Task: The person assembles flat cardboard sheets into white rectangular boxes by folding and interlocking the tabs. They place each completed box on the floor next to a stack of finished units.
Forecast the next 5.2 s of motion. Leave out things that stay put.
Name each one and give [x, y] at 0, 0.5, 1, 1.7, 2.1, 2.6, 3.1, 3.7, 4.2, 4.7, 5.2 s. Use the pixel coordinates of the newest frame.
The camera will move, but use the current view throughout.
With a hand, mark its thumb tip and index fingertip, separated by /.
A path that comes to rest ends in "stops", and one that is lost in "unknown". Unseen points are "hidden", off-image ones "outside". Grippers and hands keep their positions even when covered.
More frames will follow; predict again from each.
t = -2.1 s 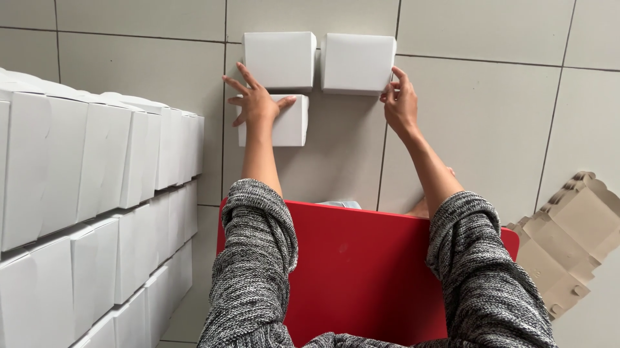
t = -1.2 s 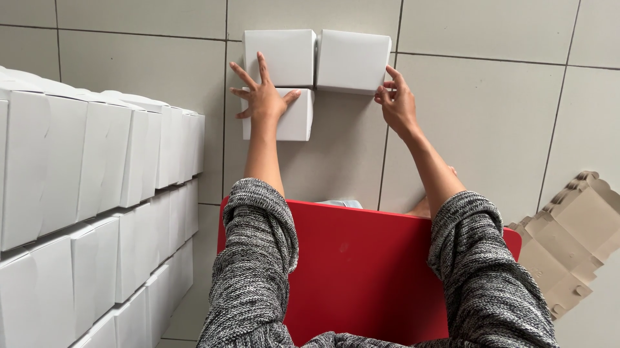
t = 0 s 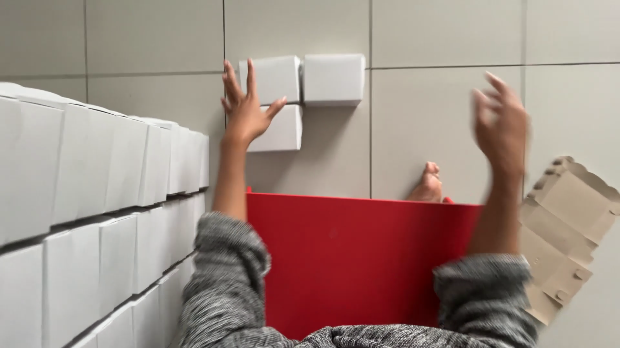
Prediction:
foldable cardboard box sheet, brown inside and white outside: [562, 237] [562, 237] [545, 239] outside [490, 257] [363, 247] [348, 242] [351, 261] [355, 270] [359, 258] [356, 259]
left hand: [285, 98]/[248, 61] [386, 274]/[377, 223] [502, 296]/[514, 270] outside [453, 318]/[469, 321] [337, 338]/[339, 299] [330, 310]/[329, 280] outside/[320, 333] [305, 333]/[288, 310] [327, 289]/[327, 260] [354, 298]/[356, 267]
right hand: [478, 94]/[486, 77] [480, 291]/[512, 259] [491, 287]/[502, 266] outside outside [387, 315]/[375, 300] [365, 320]/[384, 286] outside/[374, 339] [420, 328]/[428, 326] [391, 289]/[400, 262] [359, 240]/[379, 215]

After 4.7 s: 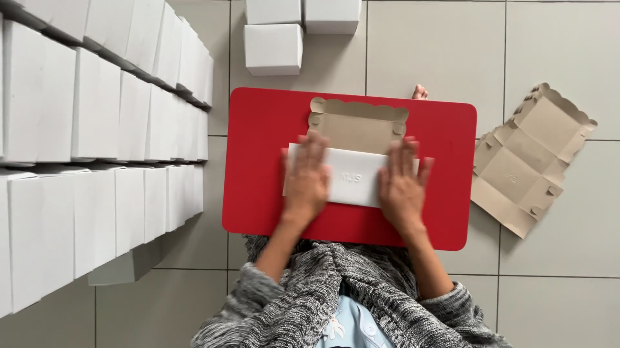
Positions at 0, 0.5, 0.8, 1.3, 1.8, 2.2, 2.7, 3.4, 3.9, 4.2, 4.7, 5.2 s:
foldable cardboard box sheet, brown inside and white outside: [355, 155] [351, 155] [350, 159] [349, 161] [350, 158] [349, 158] [358, 131] [332, 116] [331, 110] [329, 105] [322, 95] [363, 112]
left hand: [325, 169]/[326, 139] [350, 176]/[352, 146] [347, 151]/[354, 121] [343, 148]/[344, 117] [329, 134]/[327, 104] [324, 131]/[322, 103] [325, 94]/[330, 88] [392, 157]/[377, 147] [371, 144]/[366, 138] [374, 149]/[376, 143] [371, 152]/[376, 140] [336, 164]/[330, 170]
right hand: [383, 169]/[393, 144] [356, 125]/[375, 94] [347, 145]/[347, 123] [357, 146]/[361, 124] [367, 140]/[373, 113] [374, 134]/[381, 108] [406, 115]/[409, 112] [409, 144]/[405, 146] [401, 144]/[404, 150] [389, 145]/[392, 153] [372, 144]/[383, 149] [452, 91]/[470, 52]

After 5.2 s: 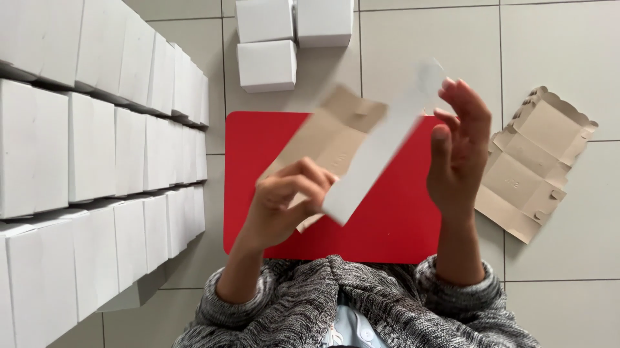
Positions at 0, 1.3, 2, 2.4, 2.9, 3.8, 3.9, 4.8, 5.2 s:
foldable cardboard box sheet, brown inside and white outside: [354, 150] [321, 165] [325, 147] [327, 145] [322, 142] [312, 160] [317, 165] [304, 159] [312, 156]
left hand: [330, 202]/[323, 208] [357, 220]/[361, 197] [330, 257]/[326, 193] [344, 206]/[344, 183] [347, 194]/[343, 176] [339, 200]/[334, 198] [333, 191]/[331, 188] [343, 199]/[344, 190] [343, 230]/[349, 176]
right hand: [442, 128]/[459, 87] [355, 194]/[355, 197] [323, 232]/[321, 218] [416, 143]/[437, 124] [402, 144]/[410, 123] [368, 202]/[379, 203] [373, 206]/[386, 207] [356, 191]/[363, 193] [343, 196]/[367, 172]

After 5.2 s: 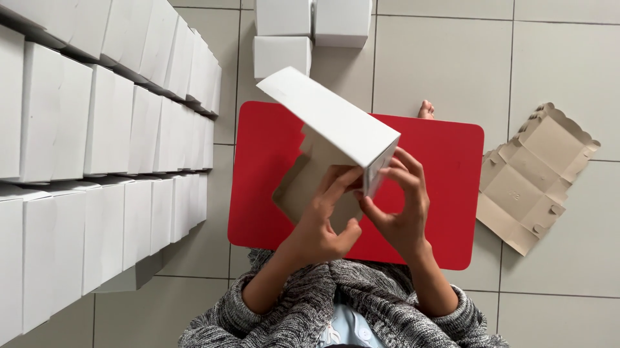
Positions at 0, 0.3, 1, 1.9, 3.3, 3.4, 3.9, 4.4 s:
foldable cardboard box sheet, brown inside and white outside: [331, 147] [333, 170] [331, 190] [337, 174] [358, 170] stops
left hand: [355, 222]/[366, 170] [368, 214]/[367, 185] [360, 201]/[353, 194] [354, 196]/[353, 190] [403, 223]/[401, 213] [398, 223]/[395, 216] [364, 168]/[374, 160] [353, 160]/[360, 165]
right hand: [357, 189]/[385, 166] [363, 188]/[395, 166] [380, 196]/[377, 191] [370, 197]/[366, 193] [417, 185]/[429, 144] [425, 180]/[436, 143] [405, 182]/[415, 153] [411, 166]/[407, 142]

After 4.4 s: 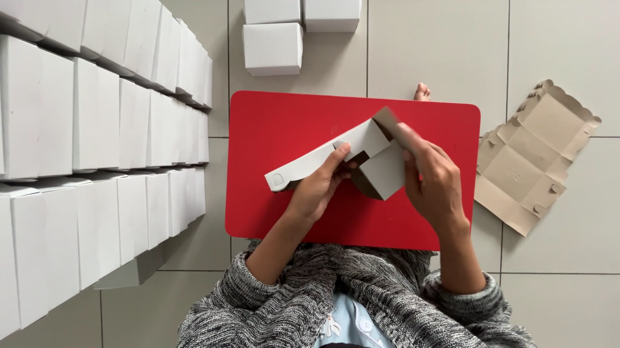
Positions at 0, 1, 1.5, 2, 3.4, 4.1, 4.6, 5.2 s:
foldable cardboard box sheet, brown inside and white outside: [356, 159] [349, 167] [348, 167] [346, 167] [349, 167] [356, 151] stops
left hand: [348, 148]/[356, 152] [356, 162]/[363, 164] [359, 165]/[367, 168] [356, 166]/[367, 163] [371, 182]/[369, 180] [379, 176]/[374, 157] [385, 173]/[375, 157] [376, 172]/[370, 154]
right hand: [406, 151]/[401, 126] [374, 164]/[375, 161] [369, 164]/[369, 164] [366, 162]/[364, 163] [363, 179]/[368, 159] [384, 166]/[391, 173] [386, 168]/[390, 175] [381, 167]/[384, 175]

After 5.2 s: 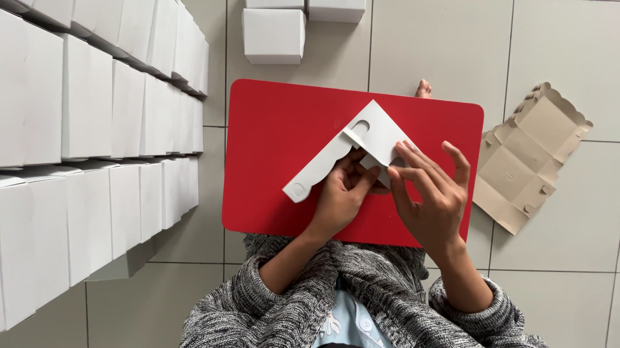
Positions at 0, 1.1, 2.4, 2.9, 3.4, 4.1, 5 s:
foldable cardboard box sheet, brown inside and white outside: [360, 147] [349, 133] [346, 164] [347, 160] [353, 138] [354, 40] [333, 22]
left hand: [383, 171]/[375, 152] [358, 224]/[378, 185] [332, 156]/[325, 112] [328, 148]/[333, 113] [372, 184]/[350, 110] [311, 89]/[311, 64] [331, 80]/[326, 63]
right hand: [390, 167]/[392, 174] [420, 156]/[419, 127] [371, 211]/[360, 182] [370, 207]/[363, 177] [399, 187]/[415, 129] [383, 71]/[403, 53] [351, 45]/[366, 39]

